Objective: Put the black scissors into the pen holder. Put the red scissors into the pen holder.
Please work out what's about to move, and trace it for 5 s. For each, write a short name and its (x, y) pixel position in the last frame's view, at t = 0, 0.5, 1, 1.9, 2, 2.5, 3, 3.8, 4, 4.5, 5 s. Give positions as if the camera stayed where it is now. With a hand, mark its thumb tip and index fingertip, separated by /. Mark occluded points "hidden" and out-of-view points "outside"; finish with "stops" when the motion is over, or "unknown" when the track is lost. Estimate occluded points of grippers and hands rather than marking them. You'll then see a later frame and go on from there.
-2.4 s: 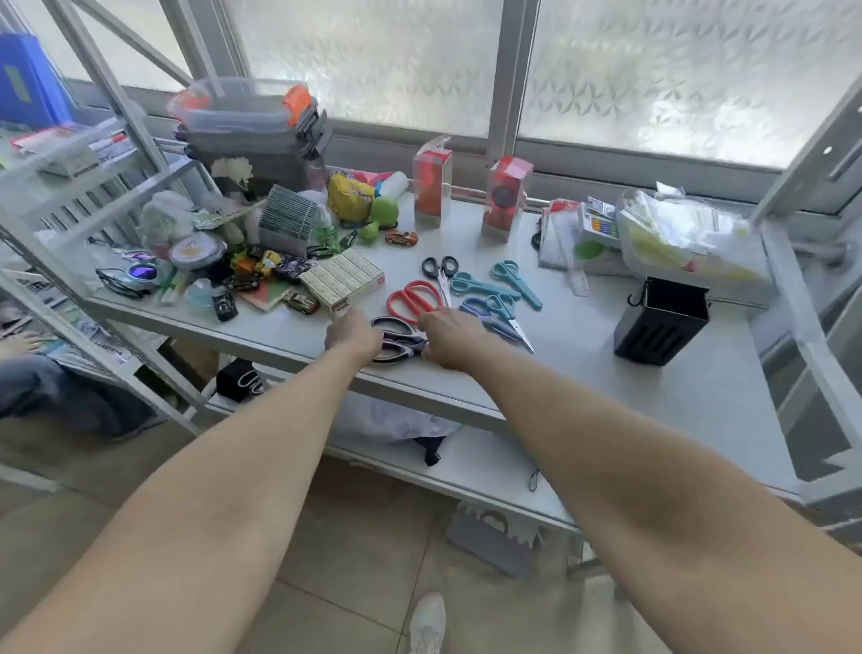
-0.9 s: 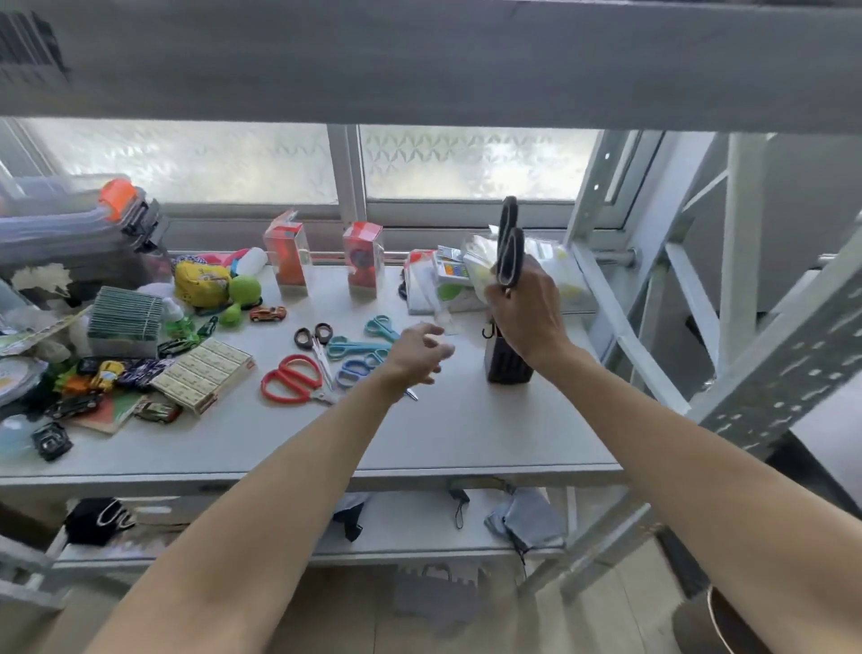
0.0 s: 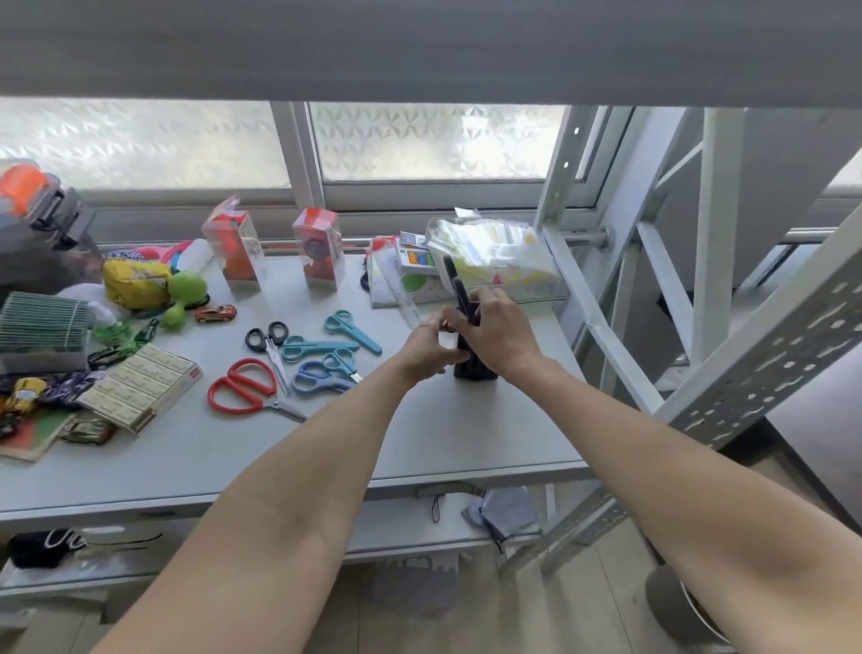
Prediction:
red scissors: (256, 392) (256, 392) (256, 392) (260, 380) (270, 368) (469, 324) (498, 278) (470, 299) (476, 307) stops
left hand: (466, 353)/(460, 322) (461, 359)/(453, 322) (259, 361)/(266, 344) (243, 355)/(243, 362) (259, 333)/(262, 342) (395, 335)/(397, 330) (465, 351)/(468, 335) (462, 354)/(458, 321) (449, 356)/(444, 306) (402, 340)/(406, 311) (295, 382)/(293, 359)
right hand: (447, 308)/(469, 302) (462, 250)/(459, 263) (311, 354)/(314, 359) (279, 408)/(285, 371) (289, 393)/(289, 356) (443, 340)/(450, 324) (491, 295)/(497, 265) (471, 281)/(477, 294) (487, 265)/(487, 284) (470, 249)/(456, 260) (335, 380)/(328, 364)

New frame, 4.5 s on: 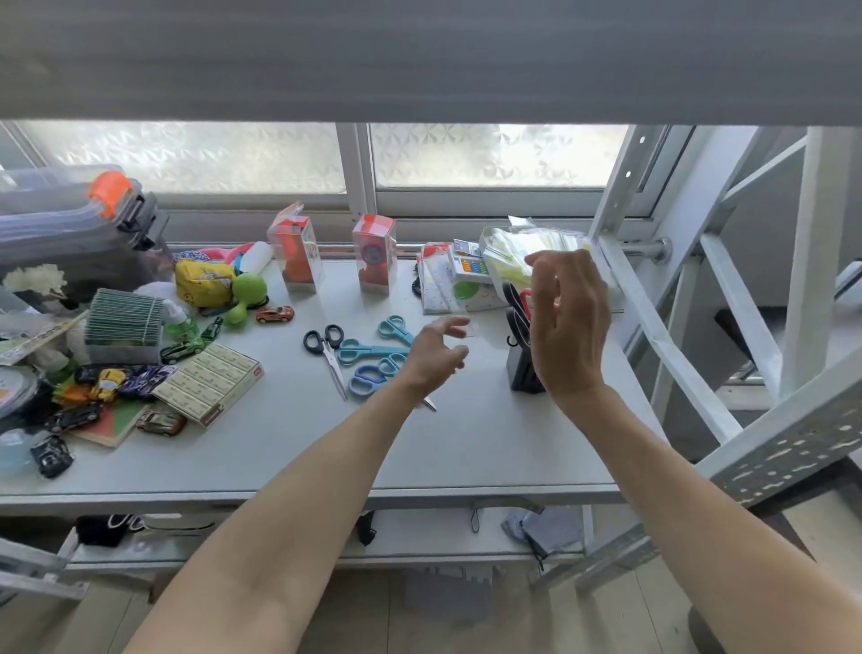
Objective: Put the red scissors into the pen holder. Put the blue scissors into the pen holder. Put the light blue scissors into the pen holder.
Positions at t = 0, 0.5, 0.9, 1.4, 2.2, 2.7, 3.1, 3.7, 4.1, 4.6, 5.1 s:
blue scissors: (373, 383) (373, 383) (369, 388) (439, 387) (614, 296) (582, 328) hidden hidden hidden hidden hidden
small light blue scissors: (395, 367) (395, 367) (395, 367) (395, 367) (395, 367) (395, 367) (395, 367) (398, 370) (422, 385) (587, 368) (584, 299)
left hand: (462, 349)/(465, 320) (353, 386)/(350, 362) (373, 396)/(357, 374) (421, 353)/(424, 372) (523, 365)/(521, 344) (526, 363)/(530, 344) (502, 371)/(509, 327) (374, 377)/(382, 385) (413, 369)/(406, 372) (495, 358)/(486, 334) (539, 363)/(527, 337)
right hand: (551, 262)/(533, 272) (395, 386)/(386, 369) (410, 401)/(395, 381) (441, 404)/(441, 390) (578, 315)/(586, 316) (557, 334)/(554, 325) (601, 351)/(600, 341) (419, 389)/(420, 380) (442, 394)/(438, 388) (569, 373)/(580, 375) (572, 302)/(574, 315)

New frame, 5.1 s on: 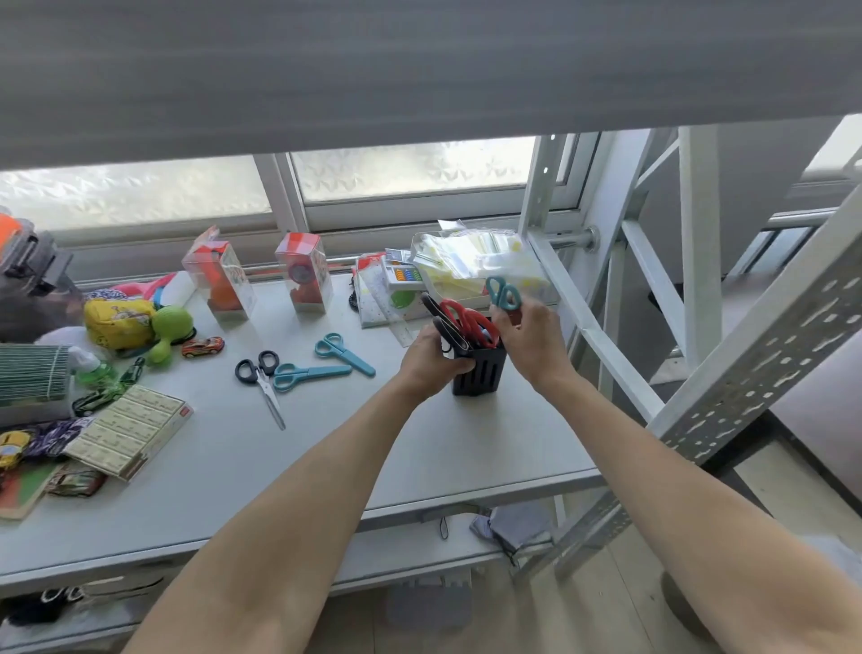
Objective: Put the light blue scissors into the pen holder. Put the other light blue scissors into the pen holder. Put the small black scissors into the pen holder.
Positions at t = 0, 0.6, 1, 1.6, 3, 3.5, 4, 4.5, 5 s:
small light blue scissors: (505, 298) (494, 327) stops
light blue scissors with blade cover: (307, 373) (307, 373) (307, 373) (306, 381) (529, 291) (492, 307) (489, 314) stops
left hand: (472, 366)/(461, 340) (466, 366)/(458, 338) (326, 367)/(333, 349) (292, 393)/(306, 371) (464, 367)/(451, 333) (469, 364)/(462, 339) (449, 365)/(436, 326) (239, 385)/(248, 364) (250, 393)/(253, 373)
right hand: (494, 303)/(499, 315) (521, 311)/(508, 316) (414, 384)/(406, 393) (330, 383)/(320, 371) (518, 282)/(515, 291) (498, 289)/(493, 305) (509, 304)/(504, 308) (296, 414)/(290, 391) (289, 418)/(286, 412)

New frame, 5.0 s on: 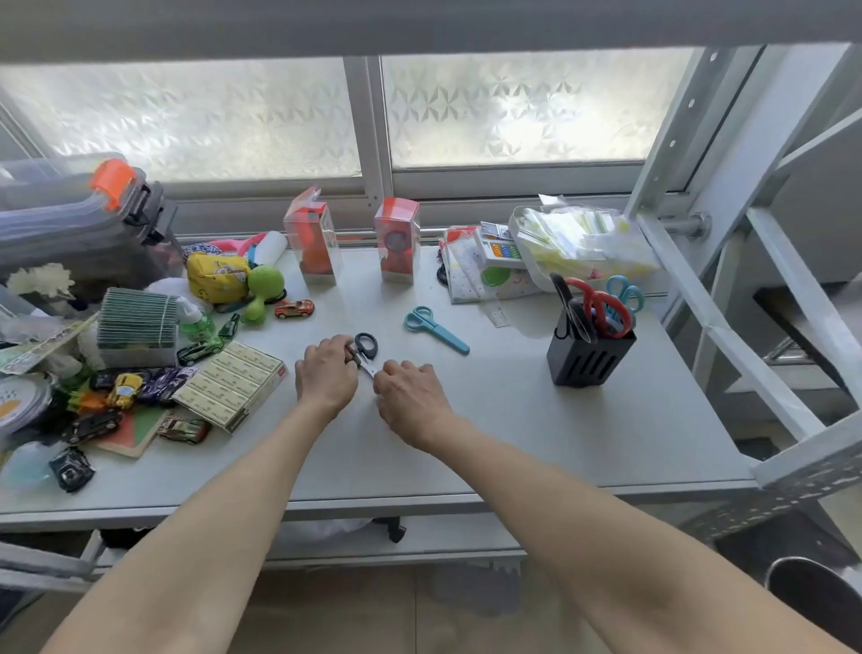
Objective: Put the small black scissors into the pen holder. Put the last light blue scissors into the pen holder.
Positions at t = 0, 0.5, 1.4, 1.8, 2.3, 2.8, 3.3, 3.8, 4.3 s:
small black scissors: (362, 356) (416, 392) (754, 294) (672, 260) (627, 295) stops
light blue scissors with blade cover: (435, 328) (435, 328) (435, 328) (435, 328) (435, 328) (435, 328) (429, 324) (452, 384) (489, 405)
left hand: (346, 360)/(346, 340) (405, 386)/(406, 393) (582, 356)/(557, 312) (600, 354)/(590, 317) (593, 350)/(586, 319) (473, 341)/(465, 318) (411, 337)/(418, 308) (437, 368)/(440, 373) (452, 386)/(461, 381)
right hand: (387, 389)/(381, 383) (447, 392)/(437, 385) (728, 278)/(706, 288) (650, 262)/(638, 276) (611, 290)/(620, 293) (581, 357)/(577, 356) (451, 346)/(437, 319) (468, 378)/(455, 368) (510, 410)/(501, 396)

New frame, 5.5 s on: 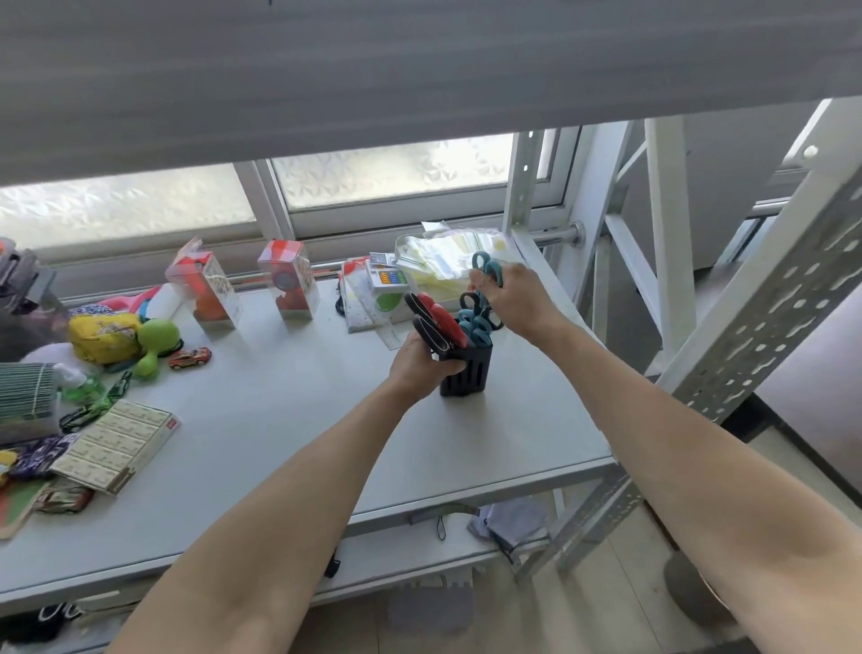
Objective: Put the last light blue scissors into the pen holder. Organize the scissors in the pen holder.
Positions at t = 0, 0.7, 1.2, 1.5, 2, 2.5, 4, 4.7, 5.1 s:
large black scissors: (431, 330) (429, 327) (429, 318) stops
small black scissors: (481, 312) (481, 312) (481, 317) (478, 320) (476, 319) (479, 320) (451, 272) (439, 294) (459, 317)
light blue scissors with blade cover: (488, 274) (481, 290) (482, 315) stops
left hand: (462, 366)/(454, 339) (476, 350)/(459, 341) (477, 347)/(439, 305) (464, 347)/(439, 295) (460, 351)/(438, 303) (459, 351)/(439, 299) (456, 354)/(443, 305) (459, 351)/(436, 299) (475, 337)/(425, 279)
right hand: (473, 270)/(486, 294) (476, 263)/(471, 301) (473, 284)/(467, 289) (470, 353)/(470, 286) (472, 352)/(448, 294) (485, 354)/(450, 296) (445, 301)/(428, 249) (439, 326)/(409, 270) (454, 337)/(432, 296)

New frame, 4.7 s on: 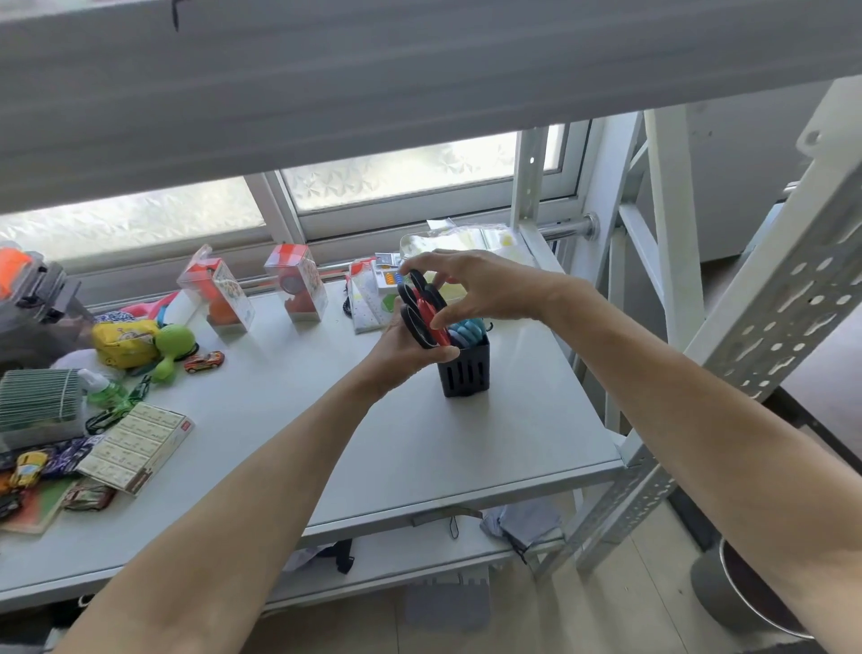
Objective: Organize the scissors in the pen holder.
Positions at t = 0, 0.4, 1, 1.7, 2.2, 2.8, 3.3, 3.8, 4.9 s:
small black scissors: (431, 298) (455, 321) stops
left hand: (457, 354)/(436, 300) (472, 339)/(422, 281) (472, 339)/(419, 263) (472, 340)/(422, 261) (470, 339)/(420, 265) (468, 333)/(411, 266) (473, 347)/(411, 269) (466, 364)/(450, 319) (460, 366)/(443, 304)
right hand: (433, 329)/(402, 273) (450, 340)/(428, 298) (456, 334)/(452, 325) (450, 339)/(451, 325) (455, 338)/(461, 323) (470, 331)/(461, 306) (466, 328)/(473, 301) (479, 333)/(476, 314) (470, 350)/(463, 307)

